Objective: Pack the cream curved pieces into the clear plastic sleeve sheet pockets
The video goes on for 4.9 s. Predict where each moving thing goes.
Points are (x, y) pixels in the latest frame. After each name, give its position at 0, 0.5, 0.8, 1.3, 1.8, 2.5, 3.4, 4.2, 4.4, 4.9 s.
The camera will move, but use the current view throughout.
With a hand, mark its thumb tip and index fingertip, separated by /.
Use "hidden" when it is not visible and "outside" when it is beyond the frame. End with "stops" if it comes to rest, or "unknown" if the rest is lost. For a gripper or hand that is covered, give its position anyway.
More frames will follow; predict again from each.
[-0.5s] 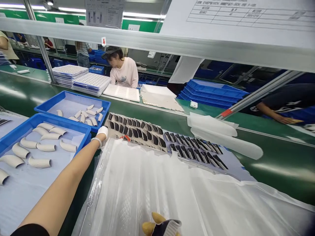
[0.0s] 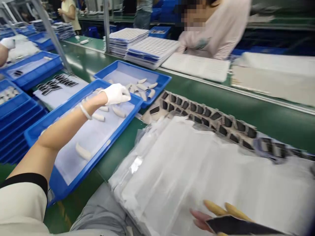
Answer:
cream curved shell piece: hidden (158, 195) (106, 176) (76, 187) (64, 196) (61, 197) (70, 188) (72, 186) (75, 184) (79, 190)
cream curved shell piece: (83, 152) (79, 153) (43, 201) (55, 195) (43, 201) (39, 204) (53, 188) (55, 196) (56, 198) (58, 204)
left hand: (127, 99)/(126, 100) (83, 142)/(82, 136) (69, 152)/(78, 146) (79, 187)/(79, 162) (59, 157)/(66, 167) (60, 159)/(66, 165) (75, 194)/(79, 155) (73, 160)/(76, 158) (71, 163)/(76, 159) (82, 165)/(80, 162)

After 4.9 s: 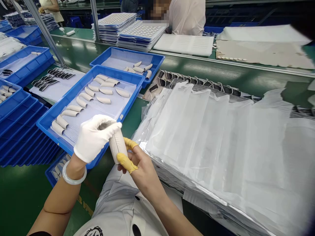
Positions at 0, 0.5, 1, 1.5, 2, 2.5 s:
cream curved shell piece: (121, 144) (127, 142) (169, 130) (179, 96) (178, 98) (169, 97)
cream curved shell piece: (114, 146) (122, 143) (165, 133) (175, 97) hidden hidden
left hand: (119, 124)/(114, 124) (125, 121)/(119, 128) (162, 106)/(157, 106) (189, 82)/(184, 85) (178, 86)/(179, 85) (160, 105)/(159, 103)
right hand: (116, 152)/(118, 140) (144, 143)/(137, 154) (167, 146)/(184, 152) (215, 131)/(209, 127) (176, 107)/(175, 105) (175, 100)/(170, 99)

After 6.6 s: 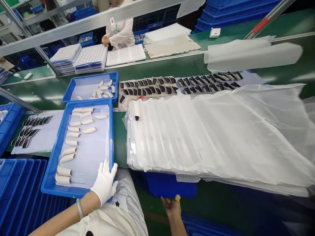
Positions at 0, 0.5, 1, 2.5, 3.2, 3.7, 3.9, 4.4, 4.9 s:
cream curved shell piece: (62, 179) (62, 179) (62, 179) (53, 184) (35, 195) (111, 220) outside hidden hidden
cream curved shell piece: (66, 158) (66, 158) (66, 158) (69, 161) (57, 180) (123, 192) (146, 200) outside (180, 218)
left hand: (116, 180)/(115, 163) (115, 178)/(116, 161) (114, 182)/(117, 168) (61, 173)/(62, 174) (41, 177)/(49, 175) (97, 171)/(101, 166) (113, 175)/(117, 170) (173, 195)/(173, 193) (146, 175)/(147, 176)
right hand: (164, 179)/(164, 179) (146, 127)/(148, 124) (139, 118)/(140, 111) (70, 168)/(70, 162) (52, 190)/(60, 184) (123, 218)/(116, 188) (155, 234)/(137, 194) unknown

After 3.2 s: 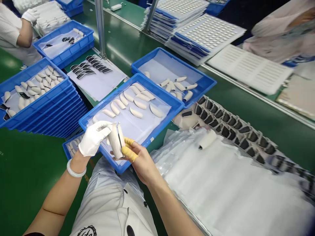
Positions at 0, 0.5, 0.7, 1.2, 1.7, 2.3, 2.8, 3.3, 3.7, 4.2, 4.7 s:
cream curved shell piece: (115, 141) outside outside hidden hidden hidden hidden hidden hidden outside outside
cream curved shell piece: (121, 138) (207, 223) outside outside outside outside outside outside (213, 227) outside outside
left hand: (114, 127)/(113, 127) (193, 184)/(195, 183) (230, 217)/(226, 211) outside outside outside/(244, 230) unknown
right hand: (121, 146)/(116, 141) outside/(185, 203) outside/(211, 232) unknown

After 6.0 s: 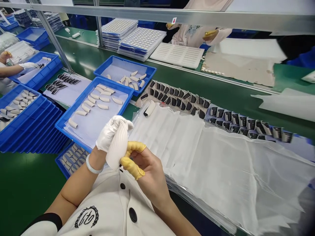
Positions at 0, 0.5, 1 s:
cream curved shell piece: (117, 146) (131, 139) (129, 135)
left hand: (118, 116)/(125, 126) (125, 114)/(125, 115) (132, 116)/(132, 117)
right hand: (121, 156)/(123, 154) (139, 135)/(131, 140) (126, 143)/(120, 132)

